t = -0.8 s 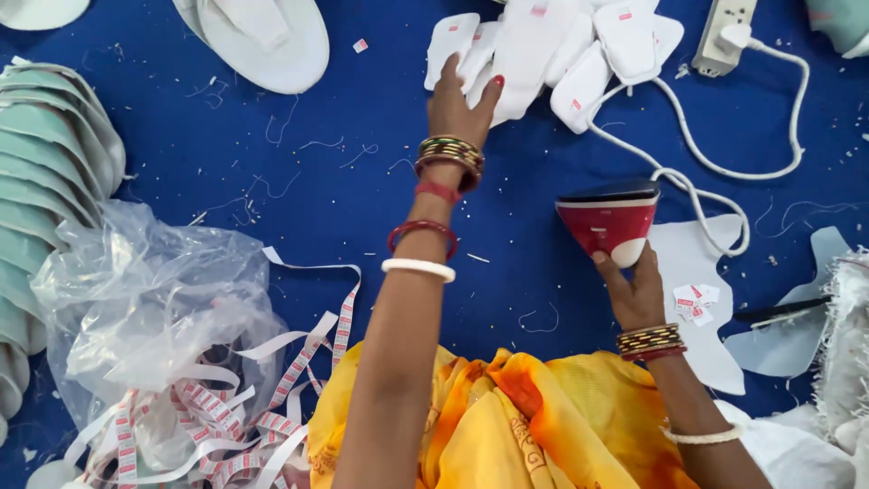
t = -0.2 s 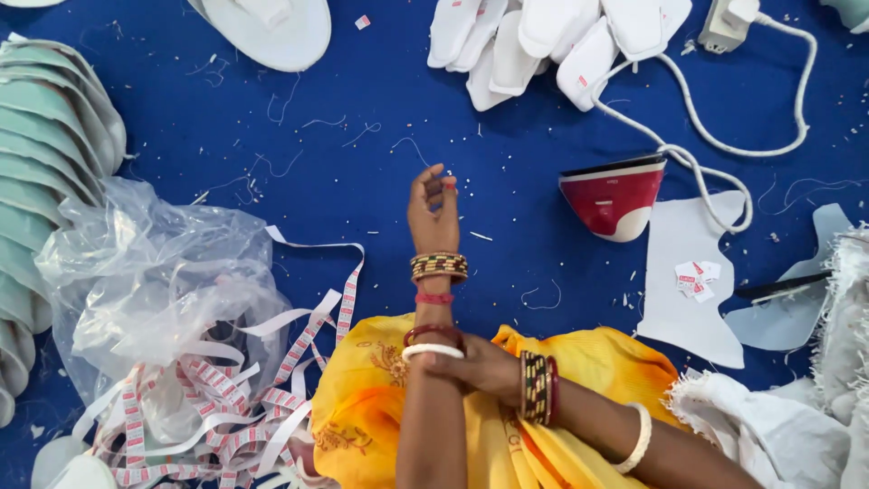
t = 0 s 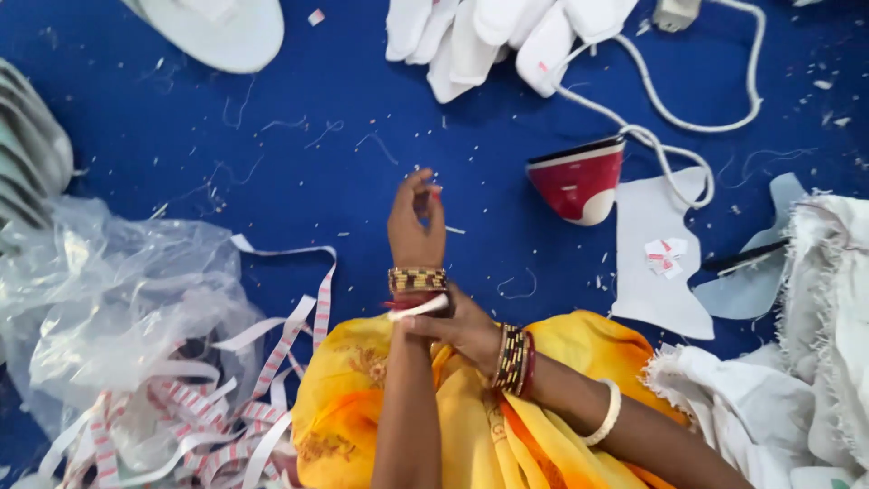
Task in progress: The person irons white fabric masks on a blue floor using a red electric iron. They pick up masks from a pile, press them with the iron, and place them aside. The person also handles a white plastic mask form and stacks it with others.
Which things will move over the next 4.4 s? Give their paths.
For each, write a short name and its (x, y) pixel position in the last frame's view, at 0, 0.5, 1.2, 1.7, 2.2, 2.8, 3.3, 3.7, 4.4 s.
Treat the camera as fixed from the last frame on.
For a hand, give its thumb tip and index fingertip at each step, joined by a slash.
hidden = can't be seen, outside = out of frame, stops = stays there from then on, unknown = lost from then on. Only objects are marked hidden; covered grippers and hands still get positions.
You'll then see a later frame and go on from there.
plain white fabric piece: hidden hidden (658, 344) (483, 292) (445, 254) (447, 250) (448, 243) (454, 232) (455, 230)
white fabric stack with green logo: hidden hidden (657, 329) (650, 309) stops
white fabric piece with green logo: hidden hidden hidden (607, 352) (588, 360) stops
small red and white label: hidden hidden hidden hidden hidden (654, 253) (466, 245) (463, 230) (462, 224)
left hand: (436, 199)/(429, 173) (441, 256)/(442, 241) (448, 268)/(450, 252) (466, 282)/(471, 270) (418, 264)/(414, 239) (453, 278)/(439, 275) (458, 274)/(453, 253) (463, 262)/(457, 240) (463, 265)/(461, 229)

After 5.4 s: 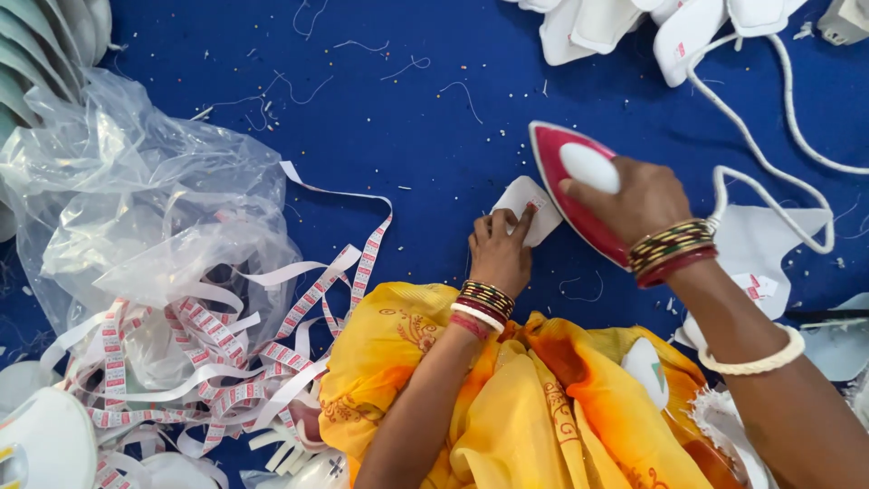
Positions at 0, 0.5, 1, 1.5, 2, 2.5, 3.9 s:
red electric iron: (597, 190) (576, 188) (557, 210) (579, 231) (694, 141) (691, 173) (702, 174)
plain white fabric piece: (525, 212) (529, 218) (523, 238) (523, 241) (563, 201) outside outside
small red and white label: (534, 205) hidden hidden hidden (565, 177) hidden hidden
mint and white mask form: hidden hidden hidden (386, 204) (386, 204) (386, 204) (526, 304)
left hand: (523, 253)/(532, 209) (523, 259)/(527, 220) (521, 263)/(501, 228) (513, 248)/(483, 219) (531, 216)/(510, 193) (482, 138)/(434, 101) (573, 305)/(562, 259)
right hand: (568, 183)/(604, 174) (533, 185)/(572, 175) (517, 208)/(550, 196) (534, 229)/(568, 218) (663, 178)/(682, 149) (655, 207)/(696, 191) (530, 246)/(517, 258)

